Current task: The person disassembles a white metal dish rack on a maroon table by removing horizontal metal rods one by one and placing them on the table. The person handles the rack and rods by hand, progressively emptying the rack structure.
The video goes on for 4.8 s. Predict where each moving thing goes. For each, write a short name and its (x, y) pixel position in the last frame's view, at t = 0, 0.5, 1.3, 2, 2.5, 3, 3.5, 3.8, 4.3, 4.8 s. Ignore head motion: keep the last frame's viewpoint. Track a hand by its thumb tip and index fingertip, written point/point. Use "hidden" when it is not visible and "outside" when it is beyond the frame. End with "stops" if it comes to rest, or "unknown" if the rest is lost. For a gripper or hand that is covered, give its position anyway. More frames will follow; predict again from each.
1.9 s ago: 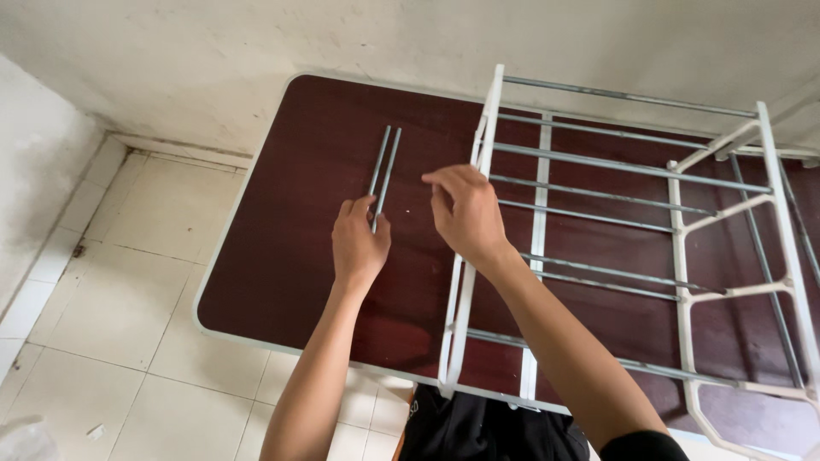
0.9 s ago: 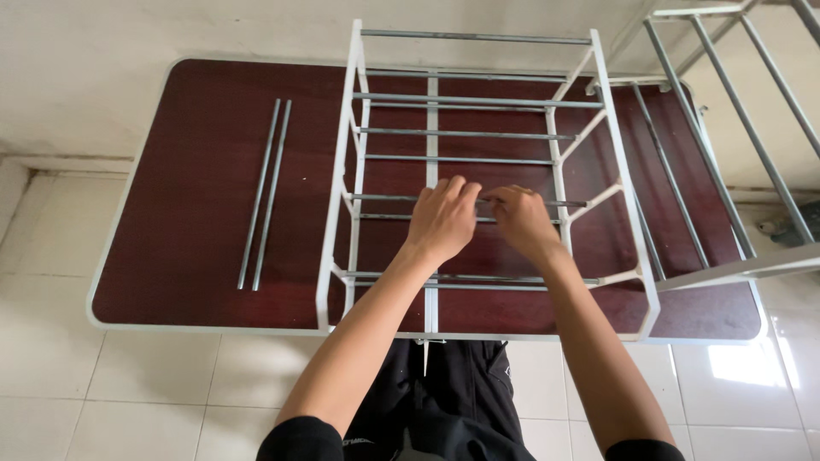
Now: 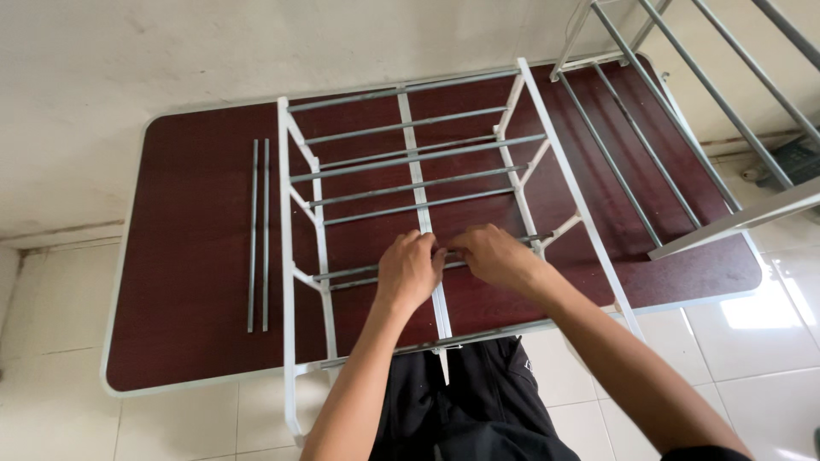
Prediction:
white metal dish rack: (429, 230) (429, 243) (412, 230) stops
left hand: (443, 250)/(430, 246) (487, 203)/(477, 196) (497, 157)/(482, 154) (502, 157)/(481, 158) (503, 155)/(480, 160) (506, 155)/(480, 167) (497, 149)/(493, 143) (488, 152)/(487, 152) (502, 158)/(485, 160) (506, 156)/(481, 159)
right hand: (467, 252)/(448, 246) (529, 183)/(521, 155) (535, 166)/(533, 115) (540, 164)/(540, 107) stops

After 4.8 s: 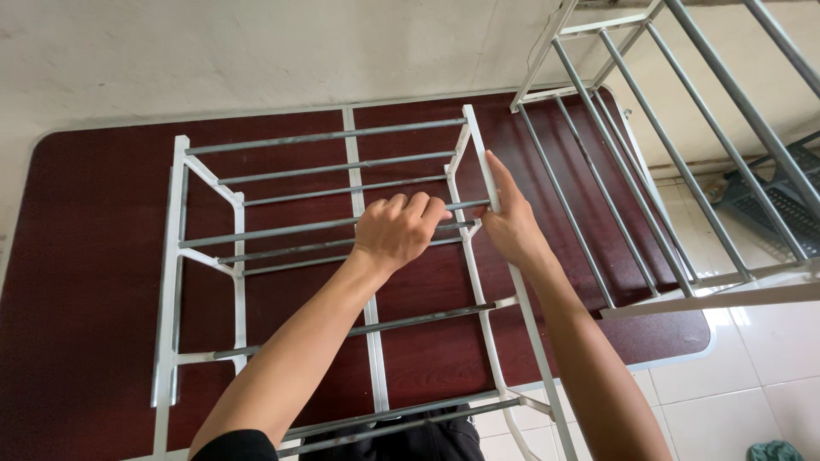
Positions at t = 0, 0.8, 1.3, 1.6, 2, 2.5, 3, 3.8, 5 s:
left hand: (451, 212)/(424, 212) (434, 200)/(424, 208) (449, 211)/(425, 211) (447, 211)/(424, 215) (452, 209)/(423, 215) (445, 202)/(420, 228) (445, 210)/(424, 210) (447, 207)/(438, 199) (448, 211)/(430, 208)

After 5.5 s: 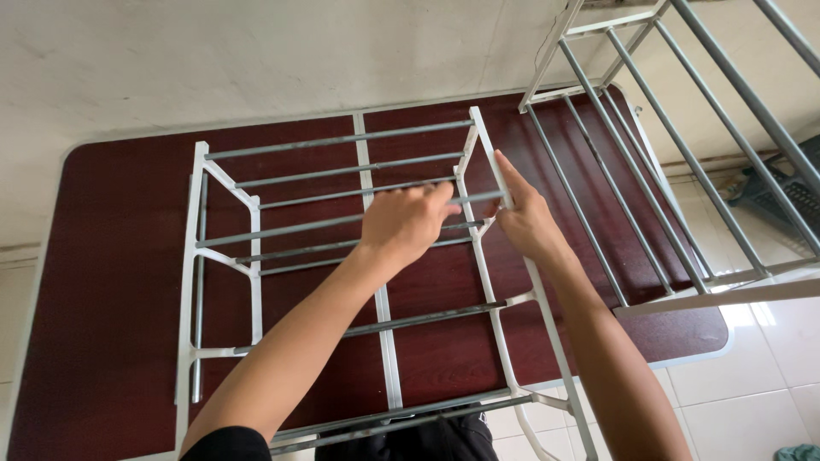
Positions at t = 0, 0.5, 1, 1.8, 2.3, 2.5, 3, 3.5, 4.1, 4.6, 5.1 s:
white metal dish rack: (361, 295) (363, 300) (369, 314) (365, 295) (350, 287) (352, 286) (358, 288) stops
left hand: (463, 205)/(440, 207) (462, 205)/(444, 199) (357, 228)/(347, 199) (208, 264)/(188, 232) (203, 268)/(186, 232) (203, 267)/(186, 234) (207, 268)/(191, 235) (209, 270)/(192, 236) (205, 268)/(188, 235) (209, 270)/(192, 237) (211, 270)/(195, 238)
right hand: (506, 214)/(500, 150) (486, 206)/(522, 139) (384, 231)/(374, 179) (226, 253)/(217, 243) (242, 253)/(230, 245) (235, 246)/(231, 245) (228, 253)/(240, 243) (230, 248)/(239, 244) (236, 261)/(243, 238) (239, 253)/(257, 246) (233, 247)/(249, 243)

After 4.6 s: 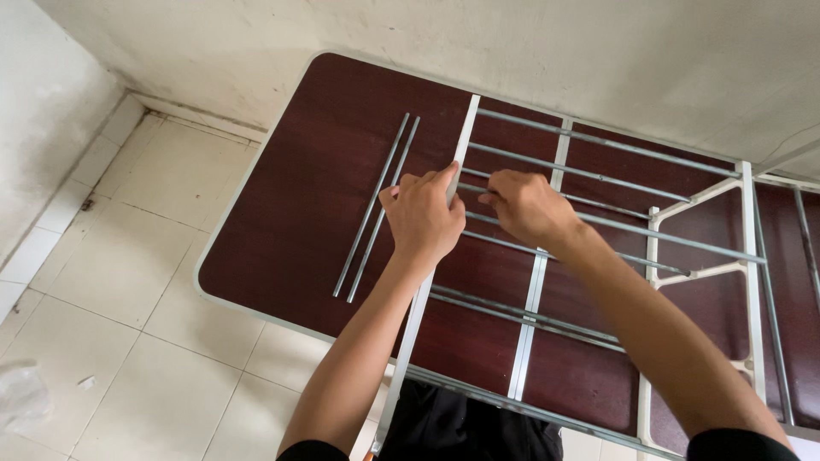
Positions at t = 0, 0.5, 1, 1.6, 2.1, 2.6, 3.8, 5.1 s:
white metal dish rack: (584, 284) (584, 281) (584, 282) (583, 281) (585, 282) (584, 284) (598, 287) (582, 258)
gray metal rod: (611, 223) (611, 214) (616, 217) (614, 215) (619, 216) (613, 220) (646, 213) (382, 159)
left hand: (454, 198)/(454, 164) (454, 198)/(454, 166) (456, 200)/(456, 169) (455, 200)/(456, 168) (456, 201)/(457, 169) (455, 202)/(457, 168) (481, 205)/(478, 158) (349, 216)/(347, 211)
right hand: (482, 195)/(496, 196) (483, 188)/(496, 191) (489, 183)/(491, 197) (491, 199)/(509, 200) (507, 189)/(503, 199) (502, 204)/(516, 196) (549, 207)/(534, 203) (403, 229)/(390, 185)

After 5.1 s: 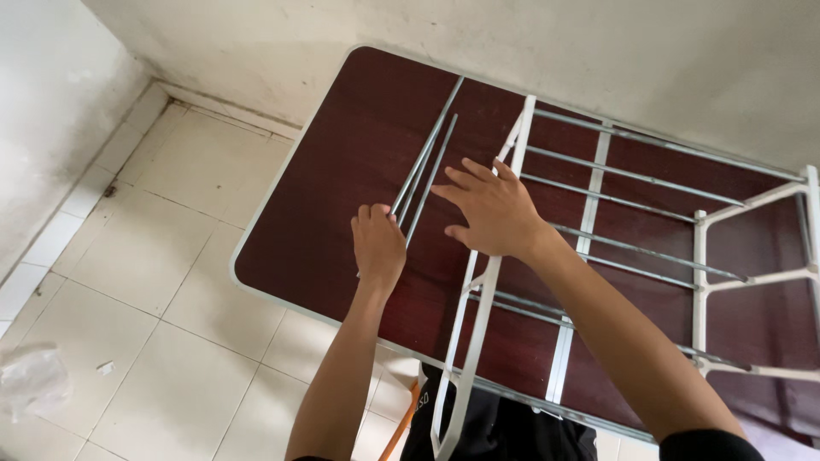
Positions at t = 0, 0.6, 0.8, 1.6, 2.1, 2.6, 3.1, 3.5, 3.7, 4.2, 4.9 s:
white metal dish rack: (641, 275) (630, 264) (632, 266) (657, 299) (629, 299) (609, 293) (604, 311) (606, 321) (613, 317) (588, 300) (597, 291)
gray metal rod: (420, 160) (394, 193) (394, 193) (404, 192) stops
gray metal rod: (669, 145) (669, 145) (669, 145) (669, 145) (669, 145) (669, 145) (669, 145) (669, 145) (669, 145) (644, 181) (637, 182)
left hand: (390, 217)/(387, 212) (381, 227)/(377, 223) (381, 227)/(376, 223) (510, 195)/(503, 182) (636, 253)/(630, 243) (629, 248)/(627, 250) (632, 274)/(630, 263) (660, 283)/(651, 271) (724, 252)/(732, 230) (760, 226)/(757, 214) (768, 229)/(745, 214)
right hand: (449, 234)/(438, 188) (448, 225)/(441, 191) (447, 223)/(443, 193) (565, 205)/(566, 183) (673, 271)/(675, 256) (675, 285)/(674, 263) (679, 294)/(662, 271) (729, 288)/(729, 273) (806, 271)/outside (779, 256)/(818, 204) (798, 260)/(800, 233)

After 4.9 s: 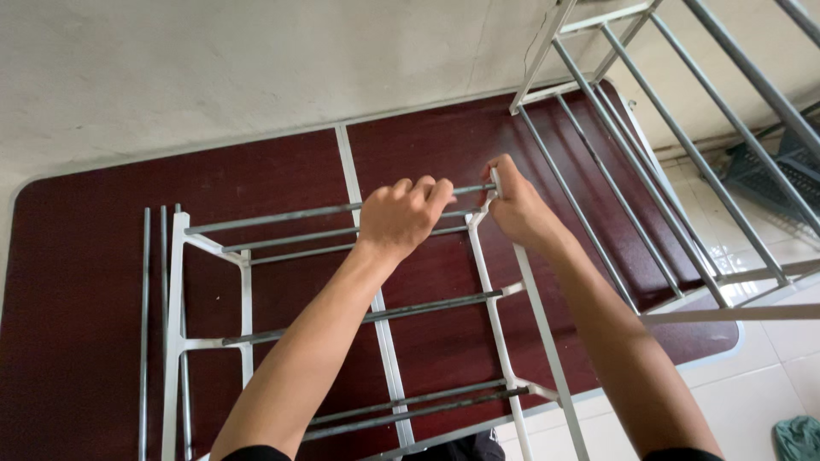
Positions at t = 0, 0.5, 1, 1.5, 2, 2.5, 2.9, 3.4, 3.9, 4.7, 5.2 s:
white metal dish rack: (359, 339) (361, 347) (361, 341) (363, 344) (365, 359) (381, 391) (388, 363) (376, 357) stops
gray metal rod: (341, 209) (343, 216) (340, 211) (351, 202) (349, 211) (361, 222) (358, 212) (351, 213) (362, 212) (360, 207) (352, 212)
left hand: (455, 194)/(431, 192) (455, 200)/(426, 203) (457, 196)/(428, 201) (459, 176)/(432, 189) (436, 206)/(427, 180) (267, 255)/(248, 221) (200, 265)/(175, 239) (196, 268)/(179, 241) stops
right hand: (499, 202)/(488, 178) (500, 205)/(487, 178) (494, 198)/(490, 169) (498, 200)/(495, 174) (478, 211)/(490, 154) (313, 259)/(299, 211) (225, 257)/(225, 238) (214, 251)/(215, 245) (215, 245)/(225, 244) (224, 244)/(236, 243) (221, 262)/(226, 240)

